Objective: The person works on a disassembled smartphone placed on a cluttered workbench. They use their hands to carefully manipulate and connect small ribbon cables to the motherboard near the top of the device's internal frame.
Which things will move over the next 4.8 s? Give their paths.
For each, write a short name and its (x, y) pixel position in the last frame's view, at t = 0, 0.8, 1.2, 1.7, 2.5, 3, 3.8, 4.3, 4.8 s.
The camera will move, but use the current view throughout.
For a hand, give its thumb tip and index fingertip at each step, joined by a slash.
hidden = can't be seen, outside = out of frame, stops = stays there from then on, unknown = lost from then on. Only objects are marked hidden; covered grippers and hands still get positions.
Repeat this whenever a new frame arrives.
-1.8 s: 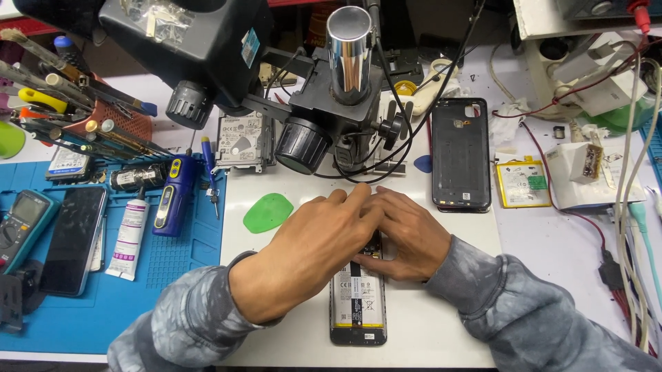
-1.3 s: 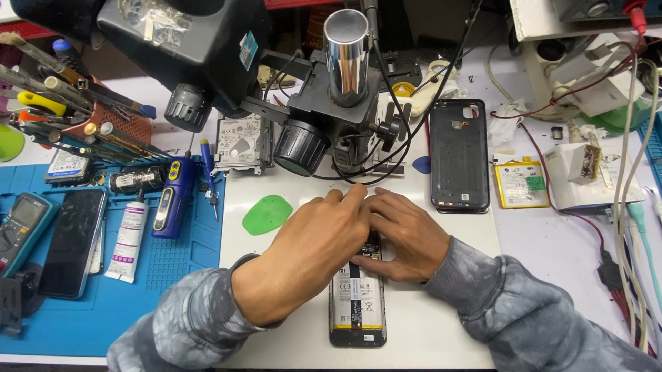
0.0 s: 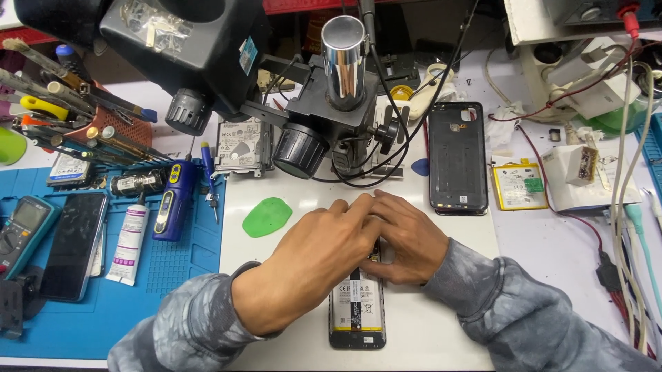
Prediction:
left hand: (329, 250)/(357, 235) (344, 238)/(356, 239) (338, 242)/(362, 228) (344, 238)/(358, 236) (330, 241)/(362, 227) (310, 247)/(354, 224) (309, 237)/(328, 231) (305, 246)/(342, 221) (308, 242)/(332, 231)
right hand: (356, 261)/(357, 227) (355, 262)/(361, 231) (352, 259)/(355, 229) (353, 260)/(356, 227) (350, 259)/(355, 229) (351, 260)/(356, 227) (352, 253)/(353, 232) (355, 240)/(360, 234) (354, 238)/(361, 234)

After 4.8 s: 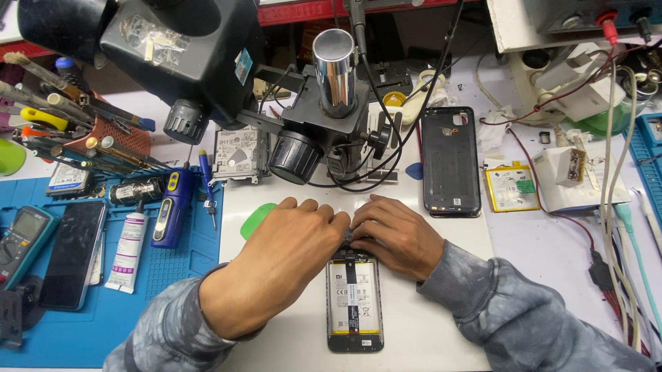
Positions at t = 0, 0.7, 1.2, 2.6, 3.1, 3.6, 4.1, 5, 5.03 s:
left hand: (305, 246)/(328, 235) (307, 245)/(335, 232) (308, 232)/(330, 219) (337, 230)/(349, 218) (329, 244)/(358, 229) (320, 238)/(355, 214) (316, 240)/(353, 210) (325, 227)/(338, 220) (325, 228)/(341, 218)
right hand: (350, 241)/(356, 238) (347, 256)/(349, 232) (346, 259)/(353, 224) (347, 258)/(356, 224) (350, 255)/(361, 223) (349, 257)/(360, 222) (347, 258)/(354, 221) (346, 257)/(357, 227) (346, 257)/(356, 226)

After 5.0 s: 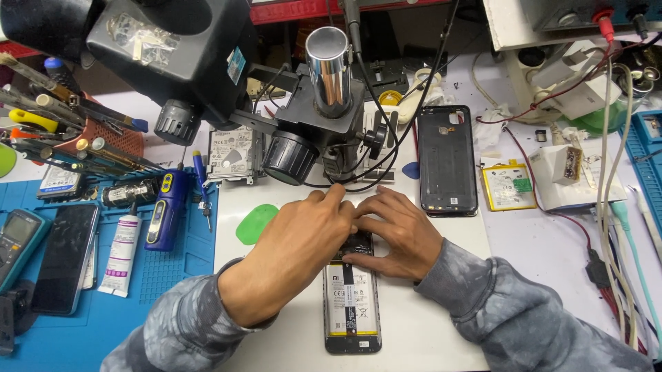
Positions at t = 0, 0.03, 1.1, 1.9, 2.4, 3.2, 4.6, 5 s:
left hand: (321, 228)/(335, 220) (321, 229)/(337, 218) (308, 241)/(349, 214) (300, 241)/(341, 212) (310, 234)/(341, 216) (316, 222)/(327, 219) (305, 234)/(326, 221) (299, 224)/(312, 220)
right hand: (343, 258)/(353, 228) (343, 258)/(352, 226) (344, 259)/(352, 221) (345, 256)/(349, 223) (345, 250)/(350, 225) (352, 239)/(349, 226) (351, 232)/(355, 227) (344, 251)/(351, 227)

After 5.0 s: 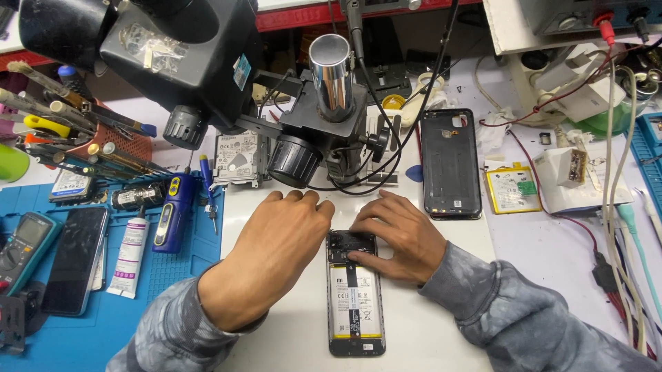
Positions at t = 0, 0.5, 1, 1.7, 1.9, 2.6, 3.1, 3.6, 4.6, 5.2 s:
left hand: (303, 226)/(316, 222) (303, 223)/(313, 222) (306, 230)/(322, 225) (298, 243)/(330, 222) (305, 235)/(331, 221) (310, 246)/(341, 220) (313, 242)/(341, 221) (306, 240)/(328, 225) (311, 233)/(320, 231) (303, 229)/(315, 225)

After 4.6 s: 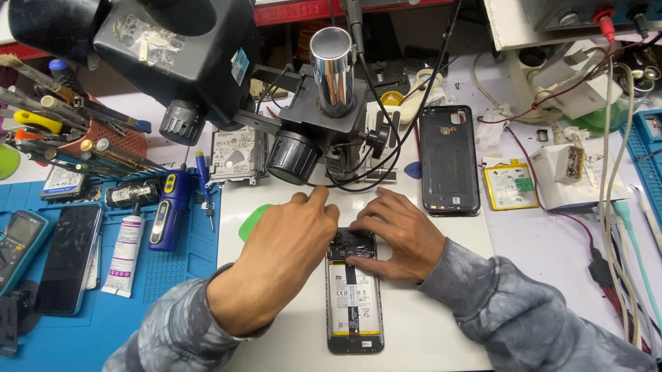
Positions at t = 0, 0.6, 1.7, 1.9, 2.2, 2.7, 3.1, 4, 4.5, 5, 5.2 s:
left hand: (309, 230)/(318, 228) (301, 226)/(313, 222) (304, 233)/(313, 237) (301, 238)/(313, 237) (300, 241)/(313, 239) (304, 244)/(322, 236) (304, 243)/(321, 238) (306, 244)/(316, 241) (309, 241)/(315, 242) (310, 242)/(319, 238) (307, 247)/(323, 239)

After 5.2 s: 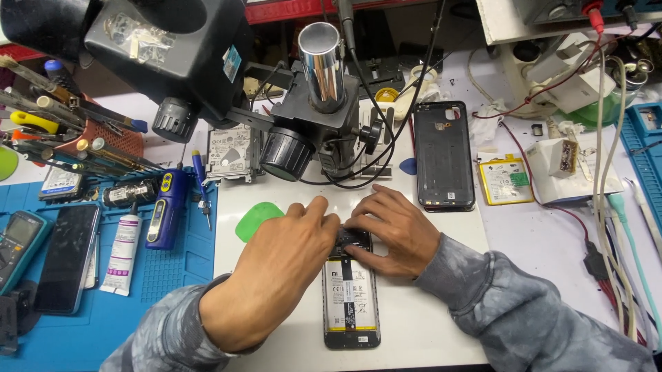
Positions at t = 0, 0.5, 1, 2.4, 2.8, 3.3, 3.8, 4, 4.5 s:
left hand: (303, 244)/(318, 235) (304, 242)/(321, 235) (303, 241)/(324, 231) (314, 231)/(330, 221) (322, 231)/(343, 221) (337, 228)/(353, 219) (349, 225)/(362, 224) (365, 220)/(370, 223) (333, 230)/(379, 210)
right hand: (345, 248)/(348, 227) (352, 241)/(350, 228) (354, 238)/(349, 228) (353, 239)/(348, 220) (351, 254)/(364, 216) (351, 252)/(367, 212) (352, 252)/(361, 205) (353, 253)/(359, 201) (356, 251)/(363, 204)

